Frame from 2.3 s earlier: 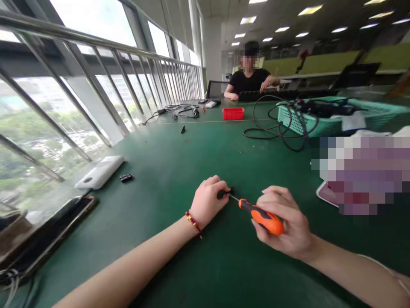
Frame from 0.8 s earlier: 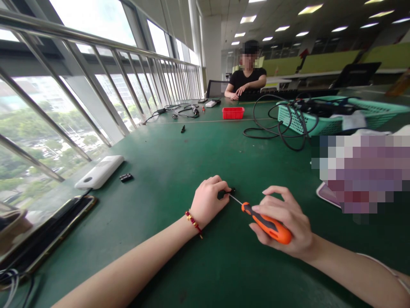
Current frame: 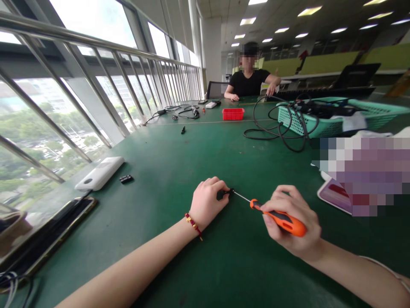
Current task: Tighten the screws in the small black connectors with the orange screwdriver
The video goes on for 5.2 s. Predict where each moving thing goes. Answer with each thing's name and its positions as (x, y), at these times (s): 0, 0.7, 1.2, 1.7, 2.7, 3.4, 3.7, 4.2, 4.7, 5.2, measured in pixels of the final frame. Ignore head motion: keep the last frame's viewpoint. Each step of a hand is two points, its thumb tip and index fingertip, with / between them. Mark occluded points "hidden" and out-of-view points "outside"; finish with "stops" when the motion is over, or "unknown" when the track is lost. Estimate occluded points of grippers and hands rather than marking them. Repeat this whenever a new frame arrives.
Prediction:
orange and black screwdriver: (270, 214) (270, 208) (269, 213) (266, 213) (262, 215) (261, 214) (265, 224) (263, 221) (261, 221) (258, 224)
right hand: (265, 213)/(264, 214) (266, 210)/(264, 206) (265, 215)/(265, 205) (262, 219)/(266, 205) (261, 223)/(263, 211) (262, 225)/(261, 213) (260, 230)/(257, 224) (259, 227)/(256, 223) (257, 227)/(255, 224) (252, 230)/(251, 226)

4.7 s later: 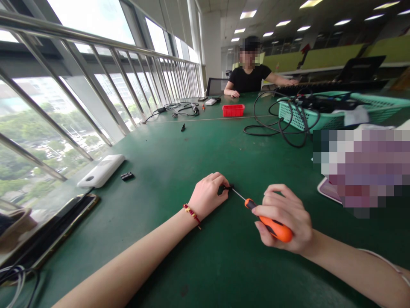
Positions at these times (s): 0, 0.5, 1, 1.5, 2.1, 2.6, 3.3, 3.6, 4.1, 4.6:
orange and black screwdriver: (261, 215) (259, 218) (257, 216) (256, 216) (255, 215) (254, 215) (256, 217) (271, 205) (247, 185) (247, 184)
small black connector: (226, 188) (228, 188) (228, 188) (228, 188) (229, 187) (229, 187) (230, 187) (231, 187) (235, 194) (234, 193)
left hand: (225, 191)/(228, 189) (226, 191)/(229, 189) (226, 190)/(229, 189) (226, 191)/(229, 189) (227, 190)/(229, 189) (227, 190)/(230, 188) (227, 190)/(230, 188) (227, 189)/(229, 189) (234, 196)/(236, 195) (233, 196)/(236, 194)
right hand: (257, 220)/(255, 218) (252, 224)/(251, 220) (250, 223)/(250, 218) (250, 222)/(250, 217) (248, 222)/(246, 211) (247, 220)/(247, 209) (245, 218)/(243, 212) (262, 207)/(257, 204) (244, 194)/(241, 193) (244, 193)/(241, 191)

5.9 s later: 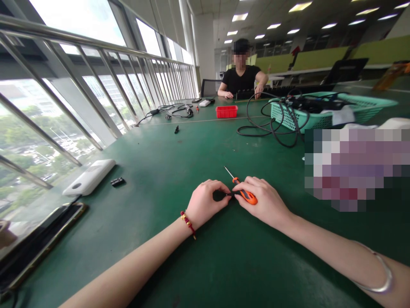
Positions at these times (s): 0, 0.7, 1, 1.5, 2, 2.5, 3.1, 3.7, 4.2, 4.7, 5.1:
orange and black screwdriver: (241, 187) (239, 187) (240, 187) (238, 186) (238, 187) (240, 193) (241, 194) (253, 177) (249, 181) (247, 182) (247, 183)
small black connector: (227, 194) (226, 195) (226, 195) (226, 195) (228, 196) (231, 201) (232, 200) (216, 197) (152, 192) stops
left hand: (227, 198)/(230, 196) (228, 197)/(230, 196) (227, 198)/(230, 196) (229, 197)/(230, 196) (229, 197)/(230, 196) (231, 205)/(231, 204) (231, 207)/(233, 207) (215, 202)/(216, 201) (148, 197)/(145, 195) (154, 192)/(149, 194) (155, 194)/(150, 194)
right hand: (237, 196)/(233, 192) (237, 196)/(234, 195) (239, 197)/(234, 194) (238, 196)/(234, 194) (239, 197)/(234, 194) (240, 204)/(235, 202) (241, 204)/(236, 203) (251, 184)/(246, 183) (248, 188)/(243, 186) (248, 190)/(242, 189) (247, 191)/(241, 190)

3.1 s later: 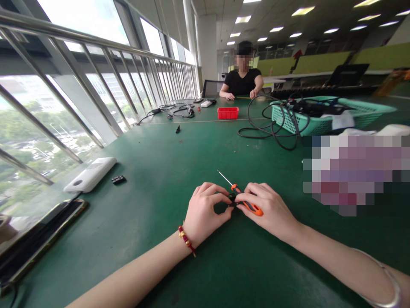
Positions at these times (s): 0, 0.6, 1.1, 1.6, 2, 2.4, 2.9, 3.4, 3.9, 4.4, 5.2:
orange and black screwdriver: (241, 194) (254, 178) (250, 182) (247, 184) (247, 184) (246, 184) (249, 182) (269, 206) (267, 205) (266, 212) (268, 211)
small black connector: (232, 200) (217, 197) (153, 191) (154, 190) (155, 190) (159, 188) (231, 196) stops
left hand: (231, 207)/(233, 207) (215, 202)/(217, 201) (149, 195)/(146, 193) (155, 191)/(150, 192) (156, 192)/(151, 193) (161, 191)/(155, 193) (232, 199)/(231, 199) (229, 197)/(230, 195) stops
right hand: (241, 205)/(236, 203) (251, 185)/(247, 184) (248, 189)/(243, 187) (248, 191)/(242, 190) (247, 192)/(241, 191) (247, 192)/(241, 192) (248, 195)/(242, 183) (258, 210)/(260, 202) (256, 207)/(256, 199) (253, 207)/(260, 195) (255, 210)/(264, 213)

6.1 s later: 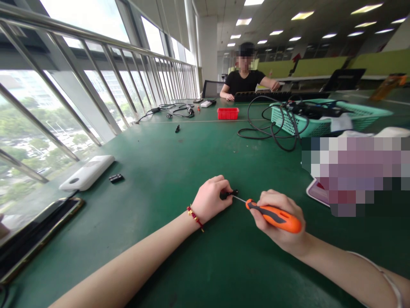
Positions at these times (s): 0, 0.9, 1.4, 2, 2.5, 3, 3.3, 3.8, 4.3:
orange and black screwdriver: (266, 213) (271, 213) (271, 208) (271, 205) (270, 205) (268, 204) (268, 204) (275, 193) (273, 190)
right hand: (253, 211)/(258, 210) (251, 203)/(255, 194) (253, 201)/(255, 192) (252, 198)/(256, 190) (253, 200)/(257, 189) (251, 202)/(259, 190) (251, 201)/(255, 201) (265, 188)/(266, 190) (262, 186)/(264, 188)

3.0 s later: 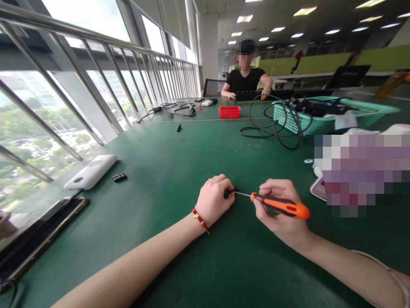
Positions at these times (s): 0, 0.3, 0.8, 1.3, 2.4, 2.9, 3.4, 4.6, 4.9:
orange and black screwdriver: (272, 203) (272, 203) (279, 191) (277, 188) (251, 164) (248, 157) (255, 157) (251, 155) (254, 158)
small black connector: (231, 192) (230, 192) (228, 189) (227, 188) (224, 185) stops
right hand: (255, 200)/(263, 188) (255, 200)/(259, 200) (268, 186)/(270, 188) (266, 184)/(268, 186) (243, 159)/(248, 160) (243, 155)/(251, 151) (259, 153)/(258, 146) (256, 150)/(255, 141) (251, 149)/(254, 151)

